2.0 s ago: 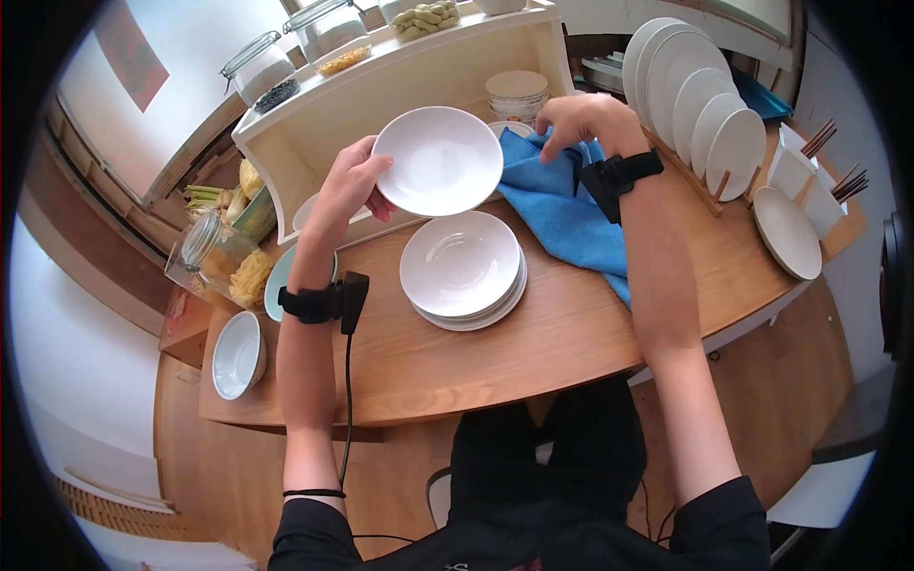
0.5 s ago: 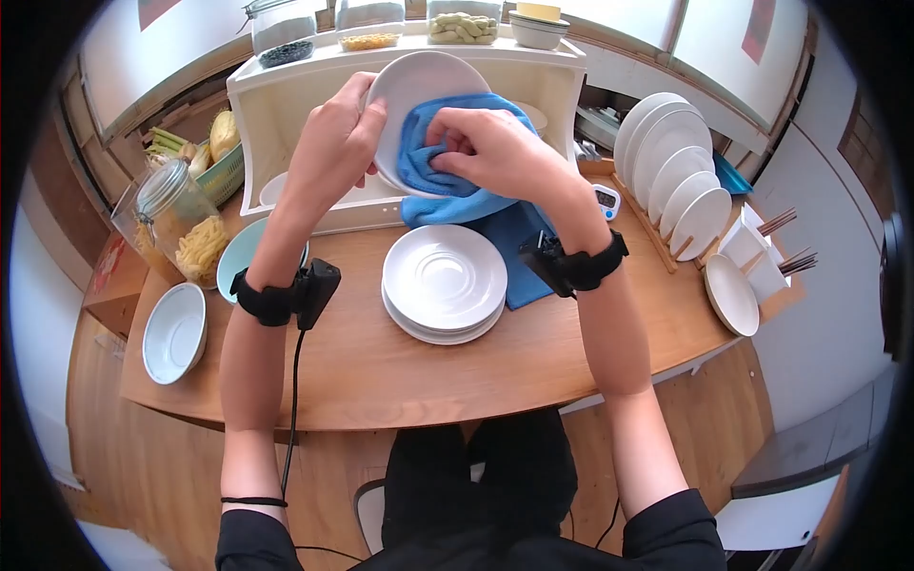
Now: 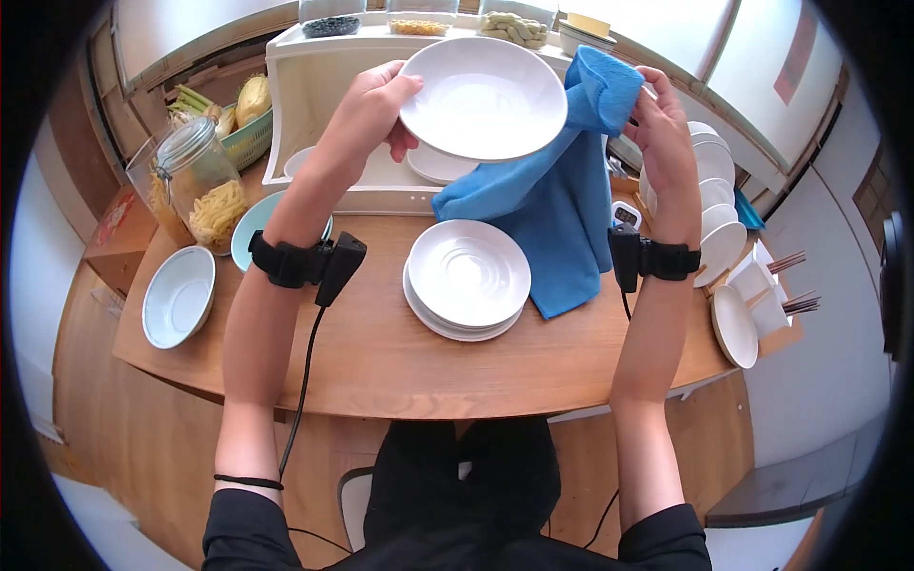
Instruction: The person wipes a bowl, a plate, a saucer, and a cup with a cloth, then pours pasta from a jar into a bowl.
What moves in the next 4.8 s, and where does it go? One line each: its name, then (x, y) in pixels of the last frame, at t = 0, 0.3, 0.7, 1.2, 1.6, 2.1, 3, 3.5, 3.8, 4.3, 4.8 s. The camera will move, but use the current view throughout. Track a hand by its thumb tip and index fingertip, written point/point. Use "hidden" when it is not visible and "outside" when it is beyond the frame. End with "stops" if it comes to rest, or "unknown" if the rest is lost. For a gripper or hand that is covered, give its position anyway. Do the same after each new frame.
white deep plate: (483, 98) (500, 118) (500, 119) (506, 93) (488, 68) (492, 101) (490, 102) (529, 119) (516, 124) (527, 135) (545, 127)
blue cloth: (557, 186) (548, 194) (532, 191) (531, 190) (530, 181) (533, 201) (528, 211) (541, 213) stops
left hand: (418, 79)/(432, 87) (439, 84)/(452, 97) (442, 64)/(463, 106) (490, 102)/(454, 48) (429, 49)/(458, 58) (493, 96)/(440, 69) (416, 67)/(496, 99) (433, 78)/(517, 118) (430, 68)/(518, 105) (419, 82)/(526, 123) (441, 77)/(534, 105)
right hand: (628, 83)/(619, 73) (597, 73)/(583, 62) (539, 112)/(534, 99) (546, 96)/(536, 91) (582, 70)/(566, 70) (544, 61)/(531, 64) (567, 67)/(526, 73) (685, 115)/(589, 100) (641, 99)/(565, 101) (695, 115)/(601, 109) (703, 125)/(603, 116)

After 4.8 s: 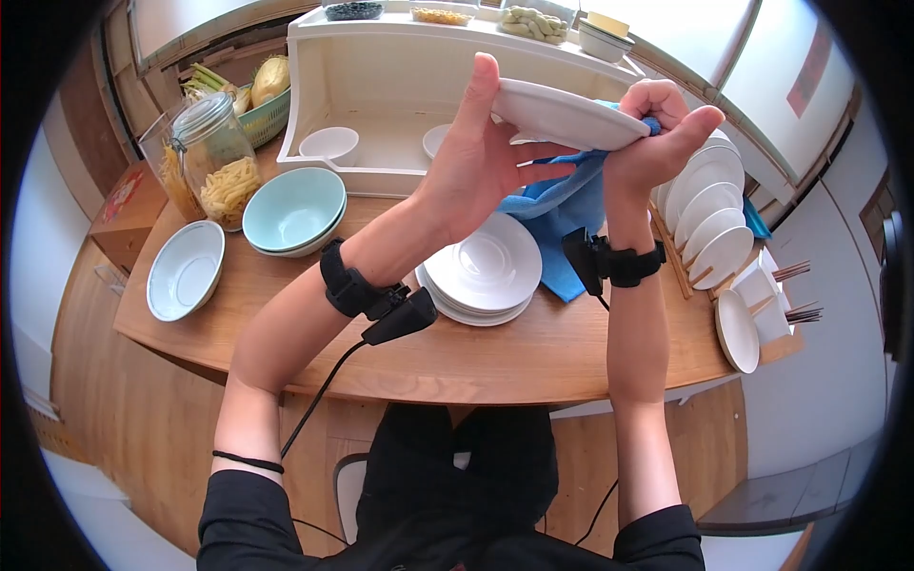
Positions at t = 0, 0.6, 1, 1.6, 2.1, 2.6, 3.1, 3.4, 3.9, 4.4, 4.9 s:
white deep plate: (568, 116) (522, 106) (523, 111) (519, 113) (537, 124) (542, 176) (523, 125) (504, 106) (518, 203) (489, 238) (480, 242)
blue cloth: (560, 204) (562, 211) (565, 210) (555, 206) (564, 206) (559, 130) (550, 218) (575, 178) (695, 194) (652, 193) (629, 192)
left hand: (473, 59)/(556, 95) (426, 65)/(550, 93) (466, 76)/(555, 113) (460, 59)/(523, 85) (466, 62)/(530, 98) (506, 94)/(533, 117) (475, 73)/(494, 91) (453, 63)/(478, 85) (500, 141)/(494, 161) (492, 175)/(480, 195) (488, 185)/(468, 189)
right hand: (719, 123)/(623, 110) (681, 149)/(578, 114) (682, 151)/(584, 124) (626, 146)/(574, 125) (650, 81)/(572, 68) (552, 135)/(532, 100) (564, 111)/(558, 101) (623, 92)/(624, 89) (783, 128)/(782, 129) (716, 101)/(721, 103) (684, 98)/(688, 94)

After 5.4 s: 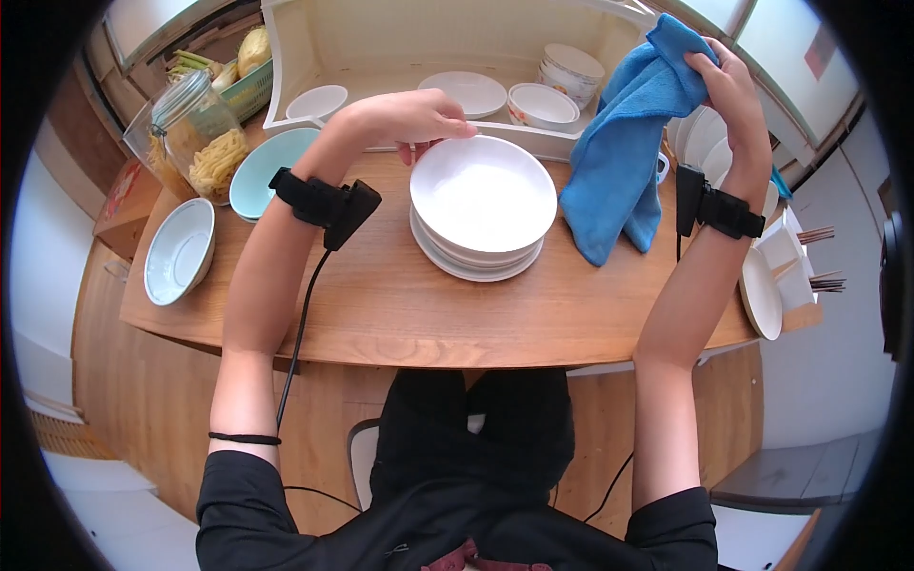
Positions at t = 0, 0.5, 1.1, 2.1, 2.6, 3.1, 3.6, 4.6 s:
blue cloth: (628, 140) (634, 149) (644, 154) (621, 140) (548, 117) (548, 127) (563, 79) (543, 114)
white shallow plate: (464, 94) (464, 94) (464, 94) (449, 60) (496, 86) (476, 50) (504, 116) (463, 31)
left hand: (475, 131)/(457, 139) (461, 162)/(450, 159) (428, 86)/(415, 95) (405, 59)/(410, 59) (482, 8)/(492, 17) outside/(454, 3) (483, 54)/(483, 65) (408, 0)/(432, 20)
right hand: (686, 48)/(686, 39) (699, 63)/(698, 56) (698, 80)/(694, 85) (662, 55)/(659, 63) (524, 32)/(508, 16) (513, 78)/(497, 65) (549, 32)/(536, 18) (518, 35)/(519, 25)

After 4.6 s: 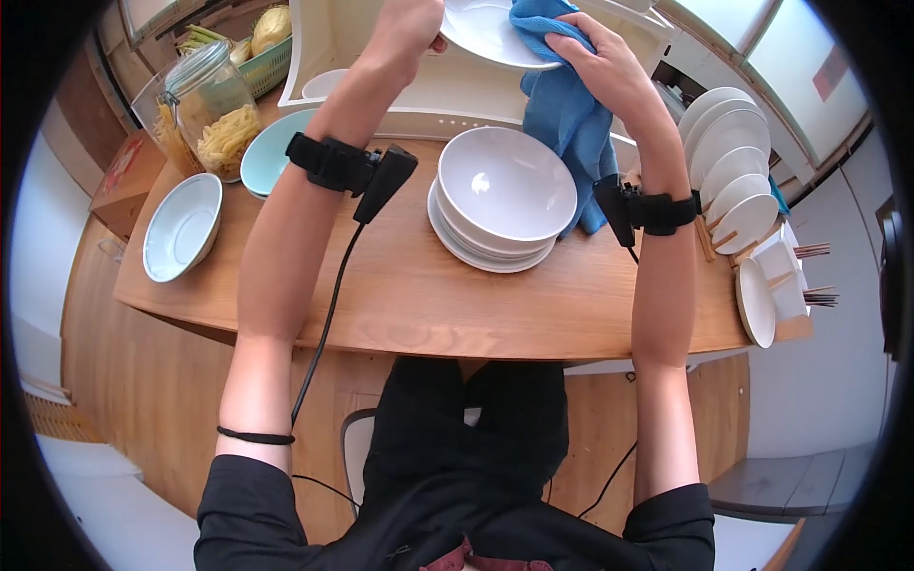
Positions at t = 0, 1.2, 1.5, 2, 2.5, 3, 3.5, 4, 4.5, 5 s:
blue cloth: (567, 114) (574, 117) (598, 141) (595, 134) (594, 124) (596, 142) (678, 154) (705, 168) (702, 172) (766, 146)
white shallow plate: (497, 26) (521, 22) (552, 50) (548, 41) (565, 28) (547, 45) (516, 103) (496, 168) (503, 182) (498, 181)
left hand: outside/(468, 12) outside/(479, 31) outside/(485, 42) (495, 6)/(498, 38) (511, 8)/(516, 40) (497, 19)/(499, 41) (482, 66)/(467, 84) (484, 132)/(464, 139) (478, 158)/(451, 153) (474, 154)/(453, 138)
right hand: (551, 36)/(550, 27) (576, 38)/(566, 17) (608, 47)/(586, 26) (600, 49)/(579, 26) (621, 40)/(604, 11) (607, 51)/(580, 29) (730, 64)/(723, 53) (771, 92)/(770, 86) (776, 95)/(774, 89) (843, 118)/(846, 110)

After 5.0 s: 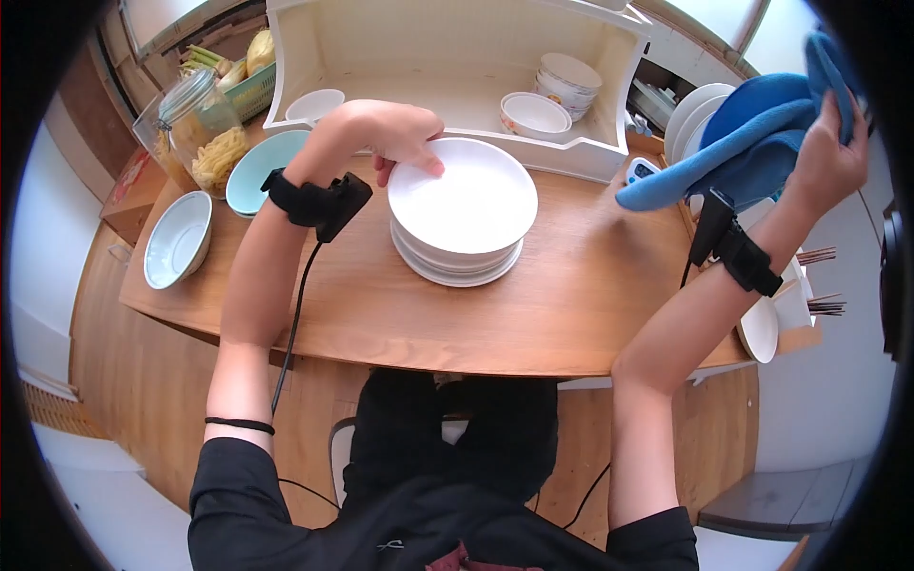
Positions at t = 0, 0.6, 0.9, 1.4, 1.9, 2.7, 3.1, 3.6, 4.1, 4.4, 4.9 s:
blue cloth: (750, 140) (602, 183) (600, 192) (568, 188) (587, 189) (455, 228) (438, 190) (516, 210) (434, 226) (515, 216) (574, 181)
left hand: (433, 170)/(417, 155) (439, 170)/(422, 162) (440, 172)/(426, 167) (431, 168)/(414, 176) stops
right hand: (835, 97)/(839, 88) (598, 99)/(586, 87) (601, 112)/(589, 98) (556, 143)/(549, 135) (580, 113)/(570, 102) (457, 227)/(457, 222) (449, 194)/(446, 185) (491, 198)/(494, 190) (433, 225)/(433, 210) (493, 197)/(507, 192) (550, 97)/(554, 92)

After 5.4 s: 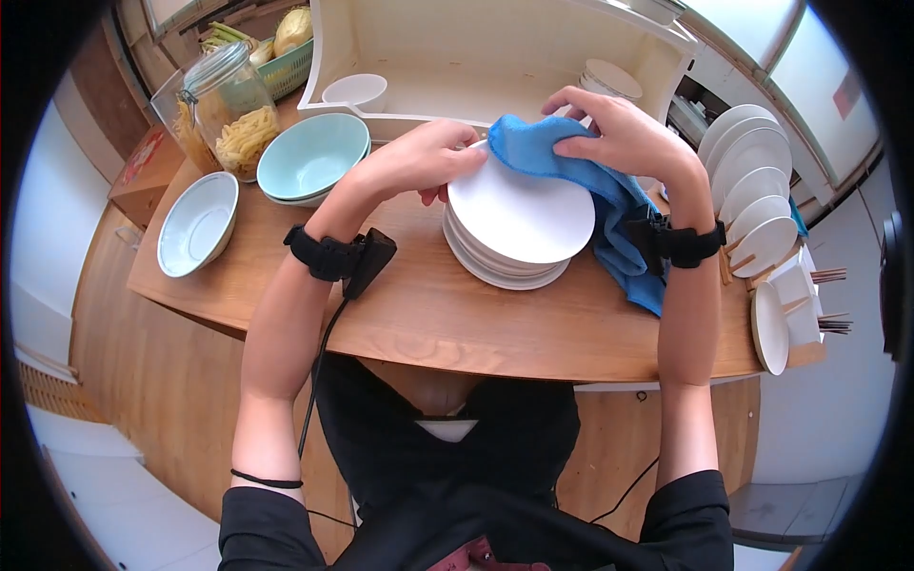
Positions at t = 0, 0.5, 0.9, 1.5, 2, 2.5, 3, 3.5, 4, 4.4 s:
blue cloth: (588, 178) (546, 185) (511, 215) (540, 201) (517, 198) (593, 227) (515, 202) (509, 227) (594, 215) (515, 225)
left hand: (490, 150)/(472, 169) (481, 119)/(479, 152) (481, 123)/(473, 152) (483, 122)/(472, 147) (490, 128)/(477, 146) (489, 144)/(476, 148) (494, 132)/(484, 145) (489, 139)/(480, 145) stops
right hand: (563, 148)/(550, 116) (522, 159)/(511, 137) (504, 217)/(481, 189) (526, 178)/(507, 160) (527, 195)/(484, 169) (591, 191)/(568, 194) (526, 205)/(489, 174) (527, 223)/(484, 204) (575, 169)/(550, 170) (534, 217)/(498, 211)

